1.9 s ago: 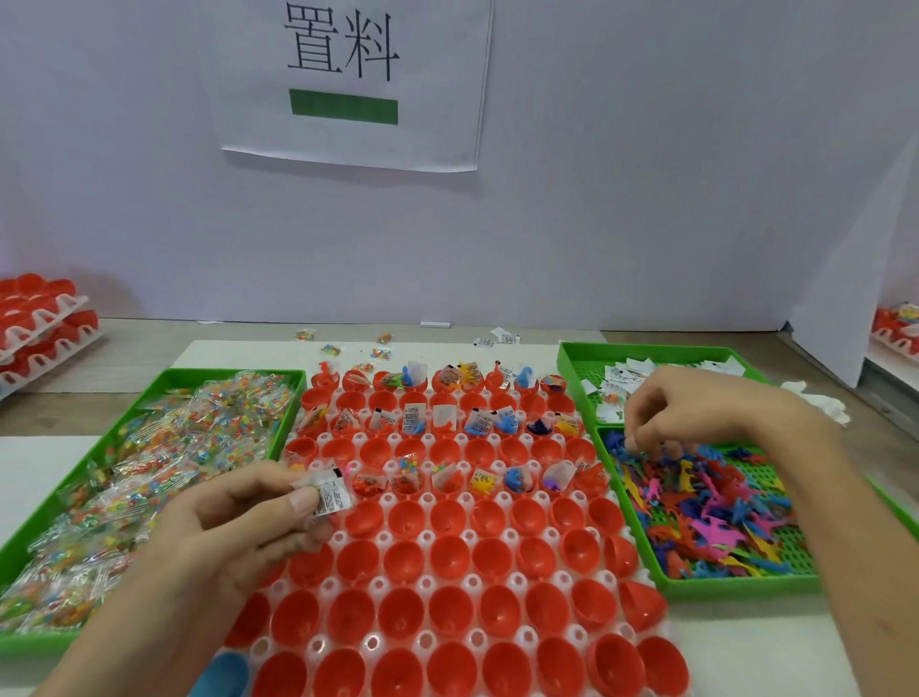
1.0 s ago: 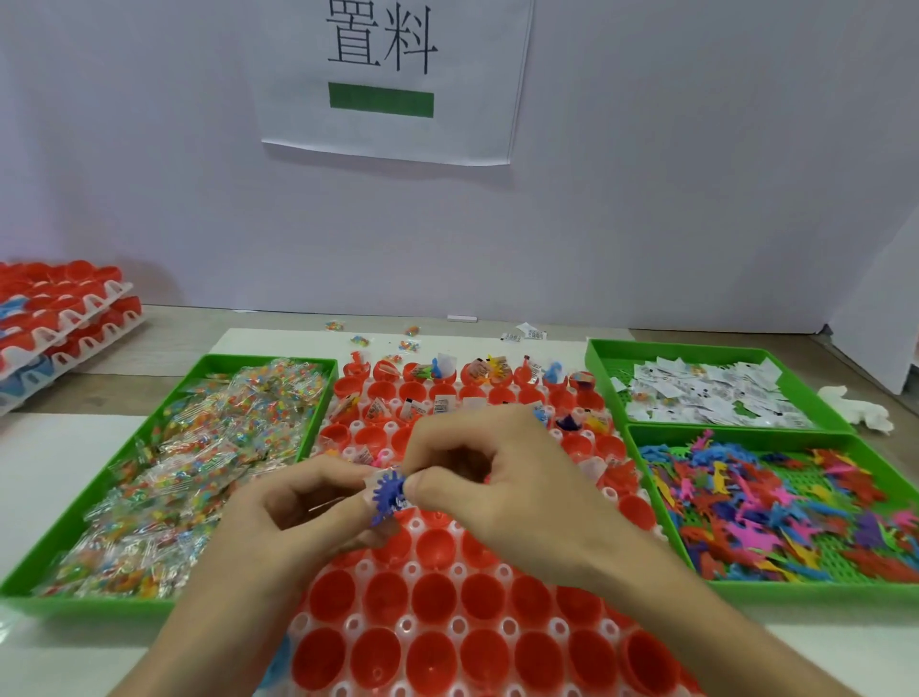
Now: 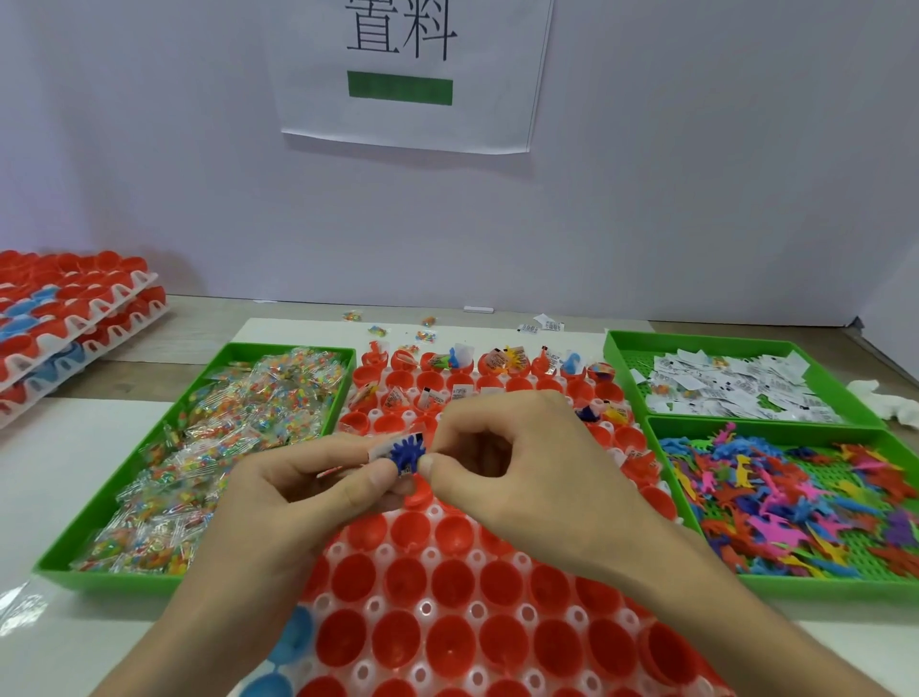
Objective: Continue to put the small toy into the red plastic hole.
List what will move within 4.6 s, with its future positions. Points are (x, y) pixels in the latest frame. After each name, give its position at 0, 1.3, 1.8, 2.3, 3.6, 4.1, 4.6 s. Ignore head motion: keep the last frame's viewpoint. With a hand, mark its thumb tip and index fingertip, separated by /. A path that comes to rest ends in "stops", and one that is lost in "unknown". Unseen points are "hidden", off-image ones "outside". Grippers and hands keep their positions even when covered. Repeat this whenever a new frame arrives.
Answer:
dark blue spiky toy: (406, 454) (417, 477) (405, 497) (410, 506) (417, 494) stops
candy packet with white label: (391, 447) (413, 482) (405, 494) (409, 497) (415, 487) stops
left hand: (408, 500)/(406, 452) (279, 399)/(284, 394) (286, 398)/(288, 394) (285, 399)/(291, 399) (300, 460)/(310, 440) (265, 462)/(289, 408) (269, 443)/(269, 414)
right hand: (420, 461)/(441, 490) (412, 477)/(402, 475) (396, 500)/(398, 490) (391, 486)/(404, 495) (602, 313)/(592, 314) (714, 405)/(716, 394) (735, 364)/(735, 374)

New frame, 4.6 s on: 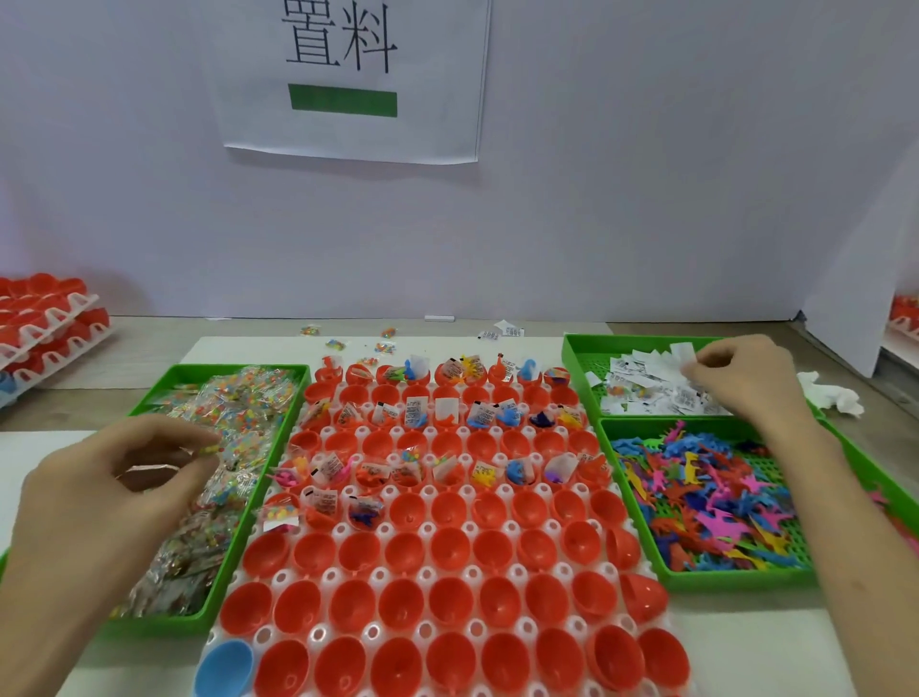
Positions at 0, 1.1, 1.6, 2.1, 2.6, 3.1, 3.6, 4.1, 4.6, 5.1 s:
clear candy packet: (210, 448) (315, 471) (303, 474) (318, 466) (351, 482) (325, 462) (316, 463) (340, 484) (342, 484) (332, 478)
small white printed sachet: (684, 355) (333, 440) (308, 456) (335, 461) (337, 486) (312, 468) (306, 470) (333, 488) (333, 488) (325, 481)
light blue toy animal: hidden hidden hidden hidden hidden (671, 447) (673, 403) (488, 422) (671, 396) (678, 382)
left hand: (214, 470)/(211, 439) (308, 508)/(291, 498) (306, 499)/(298, 476) (326, 497)/(327, 460) (329, 512)/(345, 461) (280, 485)/(313, 464) (286, 484)/(304, 460) (310, 499)/(336, 470) (306, 495)/(338, 467) (292, 489)/(322, 464)
right hand: (684, 364)/(683, 373) (365, 434)/(341, 410) (331, 449)/(320, 431) (328, 466)/(327, 433) (352, 450)/(376, 463) (683, 453)/(674, 441) (658, 398)/(658, 402) (505, 430)/(487, 407) (668, 398)/(658, 390) (675, 378)/(677, 385)

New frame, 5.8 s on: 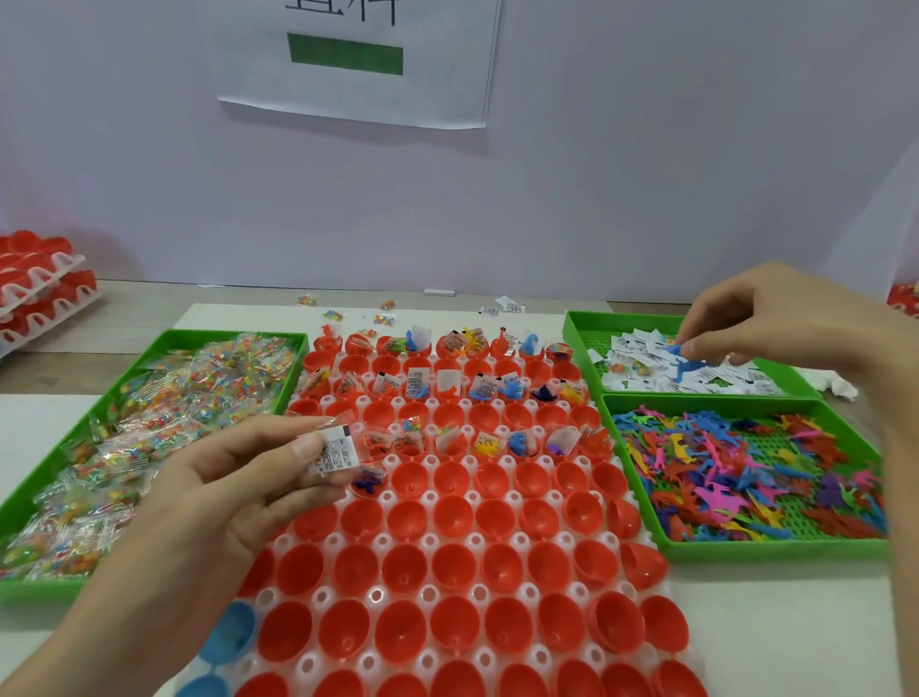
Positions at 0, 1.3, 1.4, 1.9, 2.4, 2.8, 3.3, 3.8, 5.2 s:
clear candy packet: (342, 446) (348, 448) (349, 448) (348, 451) (348, 451) (348, 452) (351, 456) (335, 454) (374, 428)
small white printed sachet: (335, 450) (340, 453) (340, 453) (341, 454) (341, 455) (341, 455) (344, 460) (338, 464) (377, 425)
light blue toy animal: (685, 359) (678, 361) (677, 363) (675, 360) (684, 353) (690, 361) (475, 403) (338, 451) (378, 412)
left hand: (300, 454)/(331, 435) (307, 457)/(334, 434) (306, 456)/(336, 437) (306, 457)/(335, 439) (308, 458)/(338, 442) (309, 458)/(340, 440) (318, 470)/(344, 443) (317, 463)/(353, 435) (310, 445)/(326, 405)
right hand: (675, 352)/(677, 353) (683, 352)/(661, 358) (680, 357)/(664, 359) (676, 353)/(676, 352) (678, 365)/(685, 364) (675, 341)/(679, 363) (495, 394)/(487, 379) (365, 450)/(354, 443) (394, 417)/(383, 409)

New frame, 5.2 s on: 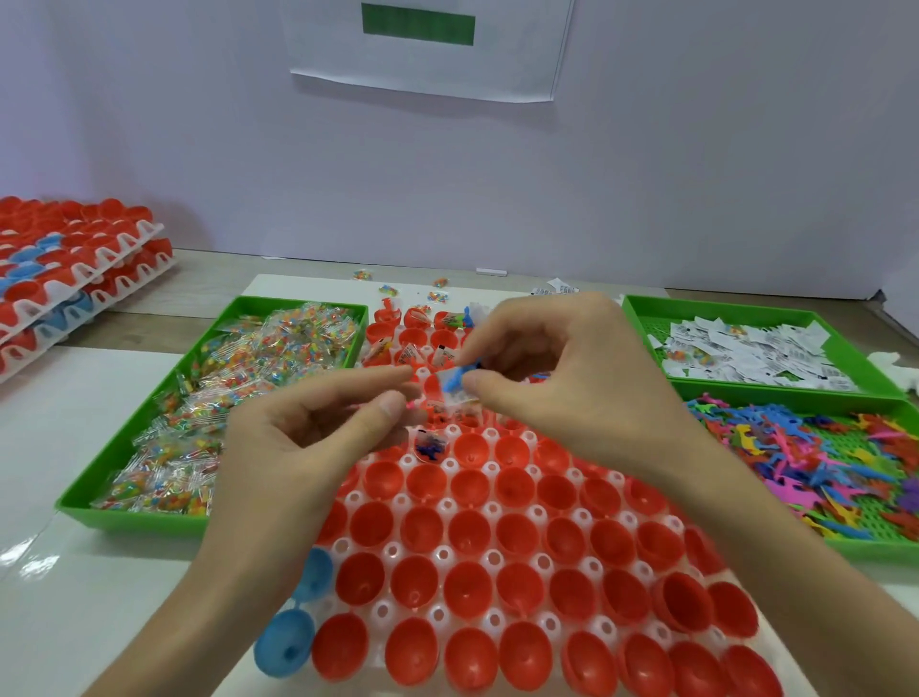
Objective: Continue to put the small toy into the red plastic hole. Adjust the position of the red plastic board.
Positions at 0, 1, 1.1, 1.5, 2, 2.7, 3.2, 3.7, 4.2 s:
clear candy packet: (451, 394) (478, 430) (478, 430) (445, 442) (383, 469) (484, 448) (481, 475) hidden hidden
small white printed sachet: (454, 391) (477, 430) (476, 430) (442, 444) (377, 468) (480, 448) hidden hidden hidden
light blue toy animal: (455, 378) (478, 421) (477, 420) (439, 435) (376, 465) (475, 447) (463, 490) (454, 474) (454, 478)
left hand: (397, 404)/(409, 367) (279, 344)/(300, 326) (284, 348)/(303, 328) (332, 421)/(351, 406) (331, 414)/(343, 406) (349, 420)/(361, 424) (344, 397)/(347, 410) (347, 400)/(349, 413) (344, 406)/(354, 415)
right hand: (469, 384)/(461, 375) (491, 416)/(469, 420) (491, 415)/(469, 420) (451, 436)/(432, 435) (391, 458)/(367, 461) (508, 433)/(485, 445) (474, 483)/(458, 500) (456, 473)/(433, 472) (459, 479)/(437, 473)

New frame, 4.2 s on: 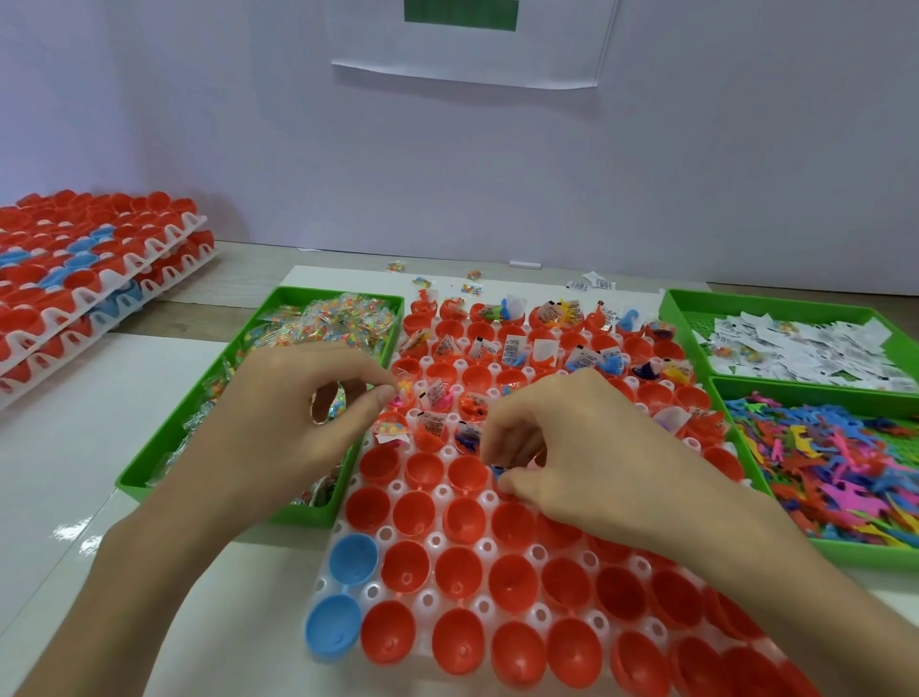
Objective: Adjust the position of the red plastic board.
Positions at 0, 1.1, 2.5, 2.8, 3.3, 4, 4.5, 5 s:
dark blue spiky toy: (468, 437) (462, 433) (456, 479) stops
candy packet with white label: (468, 431) (463, 428) (458, 474) stops
labelled packet with orange toy: (432, 427) (432, 427) (432, 427) (432, 427) (429, 428) (415, 449) (422, 463) (421, 456)
left hand: (387, 396)/(398, 404) (398, 399)/(409, 404) (416, 385)/(386, 433) (414, 379)/(388, 432) (419, 453)/(379, 498) (392, 429)/(373, 464) (389, 414)/(364, 452) (411, 439)/(400, 463)
right hand: (501, 471)/(479, 465) (451, 437)/(453, 419) (450, 467)/(443, 472) (449, 470)/(442, 456) (419, 435)/(408, 418) (415, 449)/(399, 449) (420, 459)/(408, 456) (406, 451)/(408, 441)

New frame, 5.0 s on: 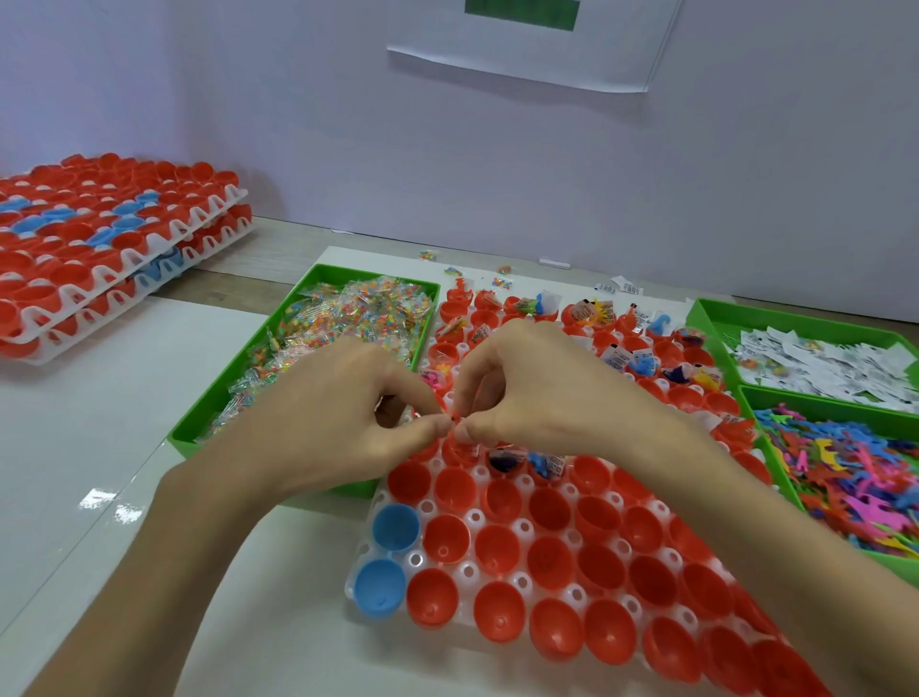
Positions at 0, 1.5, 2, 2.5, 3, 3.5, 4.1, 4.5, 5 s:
labelled packet with pink toy: hidden (413, 410) (429, 415) (425, 404) (414, 427) (417, 427) (422, 436) stops
left hand: (462, 417)/(445, 441) (422, 416)/(428, 387) (424, 414)/(425, 382) (427, 412)/(425, 381) (365, 346)/(392, 353) (361, 336)/(384, 339) (383, 378)/(386, 358) (369, 359)/(379, 360) (353, 295)/(343, 317)
right hand: (449, 431)/(452, 421) (424, 403)/(412, 401) (427, 386)/(417, 386) (426, 385)/(418, 383) (415, 401)/(399, 406) (414, 411)/(394, 405) (605, 257)/(600, 269) (803, 350)/(789, 350) (790, 380)/(795, 353)

